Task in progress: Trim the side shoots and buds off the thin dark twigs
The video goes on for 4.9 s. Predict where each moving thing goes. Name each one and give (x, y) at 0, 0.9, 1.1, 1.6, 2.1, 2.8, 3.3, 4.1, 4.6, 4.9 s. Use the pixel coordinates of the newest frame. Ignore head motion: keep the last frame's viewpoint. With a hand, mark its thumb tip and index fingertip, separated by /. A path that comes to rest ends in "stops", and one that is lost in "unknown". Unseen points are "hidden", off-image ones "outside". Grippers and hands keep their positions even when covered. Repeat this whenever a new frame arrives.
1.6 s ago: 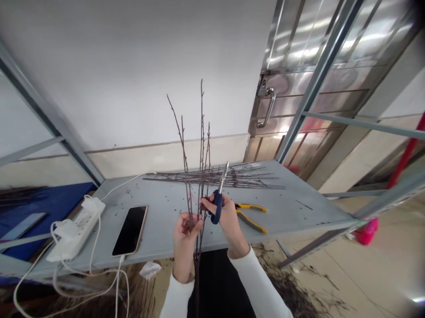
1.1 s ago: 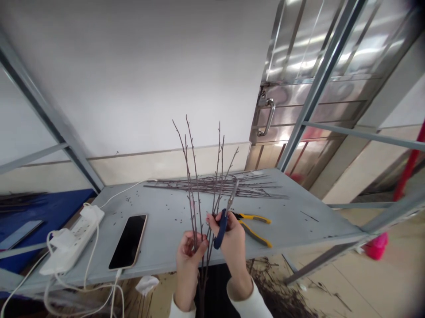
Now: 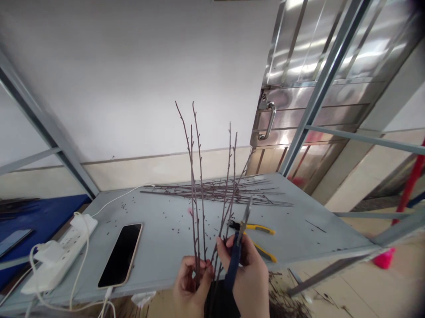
dark branched twig: (204, 234) (204, 239) (210, 240) (209, 241) (204, 239) (207, 241) (208, 238) (204, 238) stops
scissors with dark blue handles: (239, 240) (256, 239) (256, 240) (258, 246) (262, 251) (246, 245) (249, 246) (247, 254) (232, 253) (233, 252)
left hand: (212, 265)/(203, 267) (210, 257)/(197, 256) (215, 265)/(200, 262) (214, 271)/(200, 267) (205, 251)/(196, 246) (211, 254)/(202, 250) (213, 255)/(202, 252) (210, 251)/(200, 252) (209, 247)/(200, 251) (208, 247)/(200, 247)
right hand: (218, 242)/(229, 249) (230, 234)/(241, 240) (231, 236)/(241, 244) (231, 238)/(239, 249) (250, 257)/(251, 239) (246, 258)/(251, 246) (251, 258)/(254, 243) (246, 263)/(248, 247) (229, 264)/(240, 265) (230, 263)/(239, 261)

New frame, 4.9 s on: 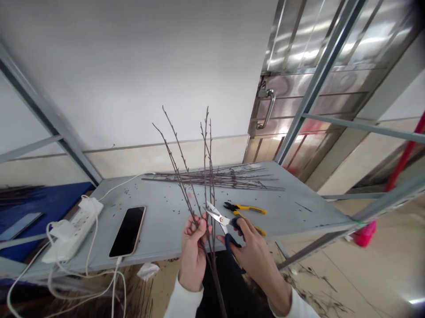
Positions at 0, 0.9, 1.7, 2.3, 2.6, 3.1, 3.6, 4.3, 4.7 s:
dark branched twig: (200, 212) (204, 211) (210, 209) (209, 210) (209, 209) (203, 206) (196, 200) (204, 209) (203, 217)
scissors with dark blue handles: (227, 224) (235, 221) (242, 216) (244, 214) (244, 216) (246, 215) (272, 207) stops
left hand: (206, 219)/(198, 220) (208, 219)/(201, 217) (215, 221)/(207, 217) (212, 218)/(203, 213) (213, 217)/(205, 215) (208, 216)/(200, 214) (198, 221)/(188, 221) (203, 234)/(194, 233) (201, 244)/(193, 243)
right hand: (224, 233)/(232, 231) (233, 227)/(239, 221) (240, 224)/(245, 216) (243, 221)/(248, 216) (243, 220)/(248, 218) (242, 219)/(250, 220) (272, 208)/(276, 213) (255, 204)/(251, 206) (213, 222)/(208, 217)

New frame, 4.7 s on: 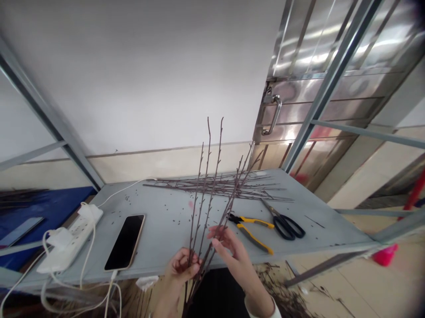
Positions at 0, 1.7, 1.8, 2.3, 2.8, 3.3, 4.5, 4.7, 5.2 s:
dark branched twig: (204, 231) (182, 256) (176, 257) (184, 240) (194, 242) (196, 244) (198, 247) stops
left hand: (200, 264)/(192, 260) (177, 313)/(177, 308) (175, 309)/(175, 303) (178, 255)/(175, 252) (187, 255)/(187, 252) (189, 260)/(187, 255) (196, 274)/(191, 266) stops
right hand: (215, 239)/(209, 232) (187, 275)/(188, 278) (188, 272)/(187, 273) (201, 226)/(201, 222) (209, 227)/(206, 221) (213, 230)/(209, 231) (216, 237)/(212, 240) (215, 239)/(210, 240) (216, 239)/(214, 244)

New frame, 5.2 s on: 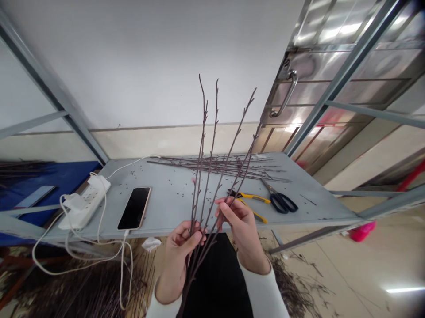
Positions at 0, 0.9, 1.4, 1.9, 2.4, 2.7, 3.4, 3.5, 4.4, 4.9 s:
dark branched twig: (203, 210) (219, 201) (217, 208) (219, 210) (217, 208) (210, 205) (205, 207) (205, 205) (205, 204) (208, 205)
left hand: (202, 232)/(197, 227) (212, 236)/(204, 233) (214, 239)/(204, 232) (213, 242)/(208, 234) (212, 241)/(205, 233) (211, 237)/(202, 234) (193, 216)/(199, 216) (195, 217)/(199, 216) (193, 220)/(194, 212) (205, 230)/(200, 213)
right hand: (221, 203)/(218, 208) (227, 206)/(226, 209) (226, 212)/(225, 216) (226, 213)/(225, 215) (224, 213)/(223, 214) (221, 208)/(221, 211) (224, 195)/(212, 192) (223, 195)/(212, 192) (219, 202)/(213, 195) (220, 201)/(215, 195)

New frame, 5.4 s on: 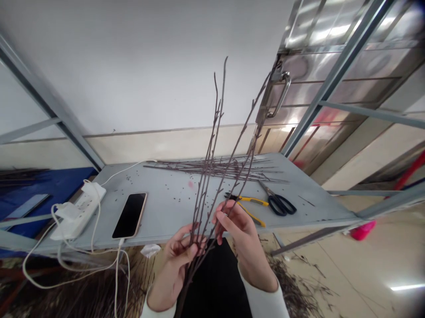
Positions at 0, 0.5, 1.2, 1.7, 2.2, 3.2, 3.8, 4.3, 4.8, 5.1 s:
dark branched twig: (206, 208) (208, 209) (210, 204) (209, 202) (205, 206) (192, 199) (195, 200) (194, 203) (195, 196) (186, 197)
left hand: (199, 245)/(194, 225) (202, 249)/(199, 229) (197, 253)/(198, 231) (196, 250)/(198, 232) (193, 239)/(190, 224) (179, 215)/(184, 210) (190, 225)/(190, 222) (189, 227)/(189, 222) (190, 232)/(193, 234) (190, 236)/(192, 240)
right hand: (219, 212)/(219, 213) (220, 215)/(216, 214) (217, 221)/(212, 220) (212, 222)/(206, 221) (212, 208)/(205, 208) (195, 201)/(196, 196) (207, 197)/(202, 192) (201, 216)/(201, 198) (196, 224)/(199, 203) (194, 227)/(195, 209)

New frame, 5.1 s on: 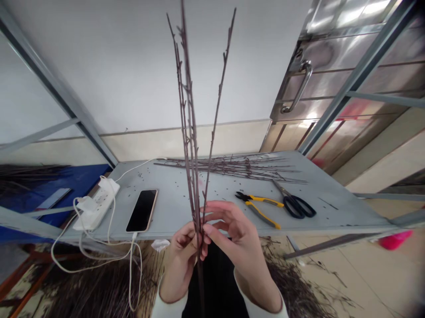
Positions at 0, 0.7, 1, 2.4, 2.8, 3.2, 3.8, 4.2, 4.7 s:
dark branched twig: (197, 194) (197, 195) (197, 195) (201, 200) (206, 201) (209, 202) (204, 206) (206, 205) (216, 194)
left hand: (201, 234)/(203, 238) (201, 236)/(203, 241) (201, 235)/(203, 240) (193, 222)/(191, 217) (201, 230)/(197, 222) (202, 232)/(198, 223) (198, 229)/(194, 219) (203, 227)/(200, 219) (200, 227)/(198, 225)
right hand: (205, 226)/(206, 207) (207, 226)/(206, 211) (207, 224)/(206, 212) (209, 214)/(208, 208) (209, 217)/(208, 210) (212, 222)/(210, 213) (213, 220)/(209, 211) (216, 217)/(212, 206) (210, 215)/(210, 215)

